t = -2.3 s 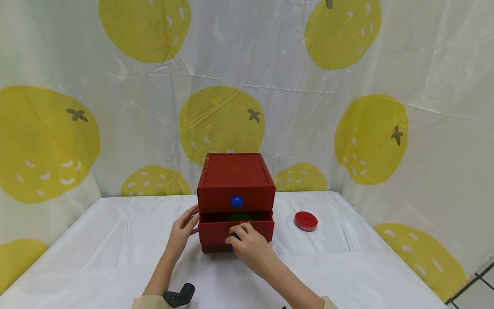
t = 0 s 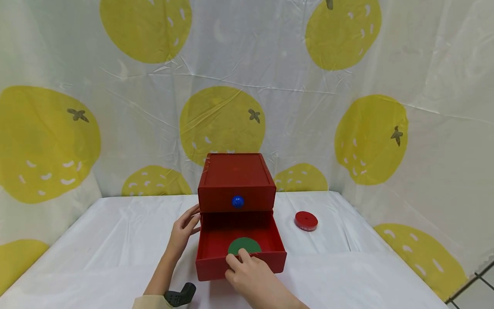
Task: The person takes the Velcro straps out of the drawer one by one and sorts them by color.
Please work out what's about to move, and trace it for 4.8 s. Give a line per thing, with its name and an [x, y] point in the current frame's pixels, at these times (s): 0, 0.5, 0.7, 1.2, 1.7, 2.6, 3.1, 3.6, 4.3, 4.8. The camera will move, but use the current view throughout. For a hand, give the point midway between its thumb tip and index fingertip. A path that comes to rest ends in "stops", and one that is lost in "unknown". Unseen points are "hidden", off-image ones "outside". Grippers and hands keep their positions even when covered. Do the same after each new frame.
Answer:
right hand: [240, 295] [240, 297] [241, 295] [235, 273] [238, 252] [239, 249] [242, 253] [243, 251] [245, 254] [247, 257]

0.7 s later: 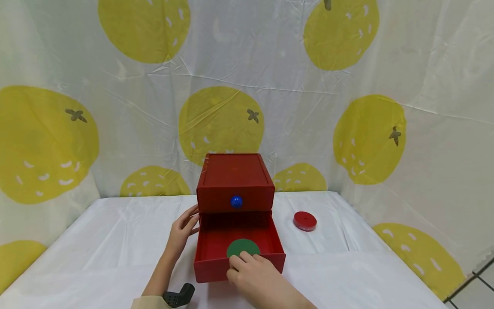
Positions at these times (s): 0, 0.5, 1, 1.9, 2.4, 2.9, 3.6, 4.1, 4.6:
right hand: [240, 295] [233, 273] [237, 252] [238, 249] [241, 253] [242, 251] [244, 254] stops

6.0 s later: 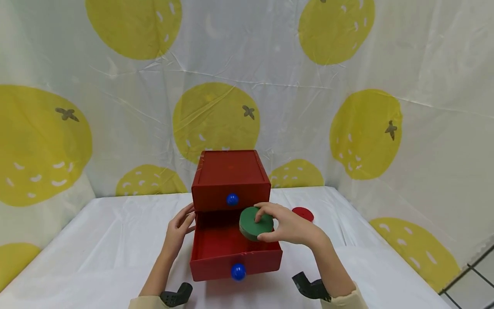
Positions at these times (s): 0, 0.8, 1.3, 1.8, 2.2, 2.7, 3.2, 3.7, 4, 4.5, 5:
green Velcro strap roll: [256, 223] [285, 207] [301, 213] [305, 221] [306, 228] [306, 233] [306, 234] [308, 235] stops
right hand: [263, 231] [294, 216] [308, 220] [311, 228] [312, 235] [314, 238] [308, 235] [310, 235] [312, 235] [310, 226] [305, 204]

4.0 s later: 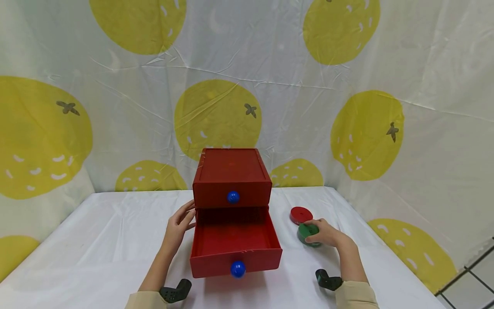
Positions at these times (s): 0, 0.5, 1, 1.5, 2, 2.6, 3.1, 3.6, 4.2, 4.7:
right hand: [311, 234] [310, 225] [305, 204] [291, 201] [281, 206] [269, 210] [254, 228] [248, 240] [240, 249] [241, 245]

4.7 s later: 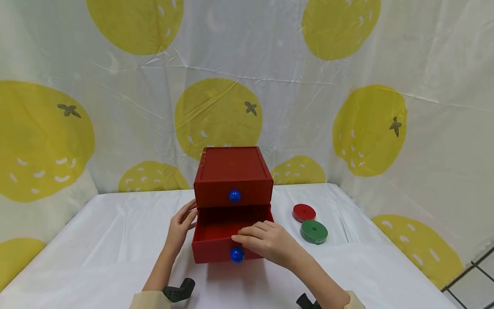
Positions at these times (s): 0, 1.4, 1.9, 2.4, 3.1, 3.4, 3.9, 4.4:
red drawer with blue knob: [235, 236] [234, 225] [234, 221] [234, 218] stops
right hand: [242, 244] [246, 219] [251, 219] [251, 221] [249, 222] [246, 223] [241, 233] [238, 246]

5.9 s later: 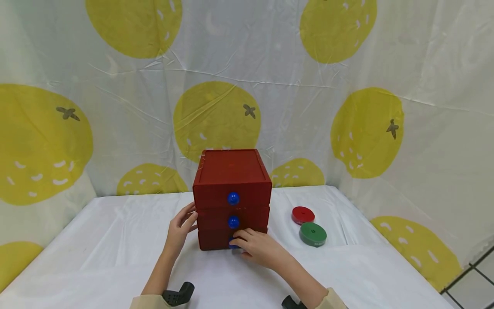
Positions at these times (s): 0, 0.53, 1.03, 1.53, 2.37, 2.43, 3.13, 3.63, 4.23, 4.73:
dark red drawer with blue knob: [233, 240] [233, 241] [233, 241] [233, 241] [233, 244] [233, 245] [234, 251] [234, 255] [234, 259] [235, 263]
right hand: [240, 253] [236, 252] [236, 250] [236, 250] [234, 259] [234, 260] [235, 269] [236, 280] [236, 290] [236, 306]

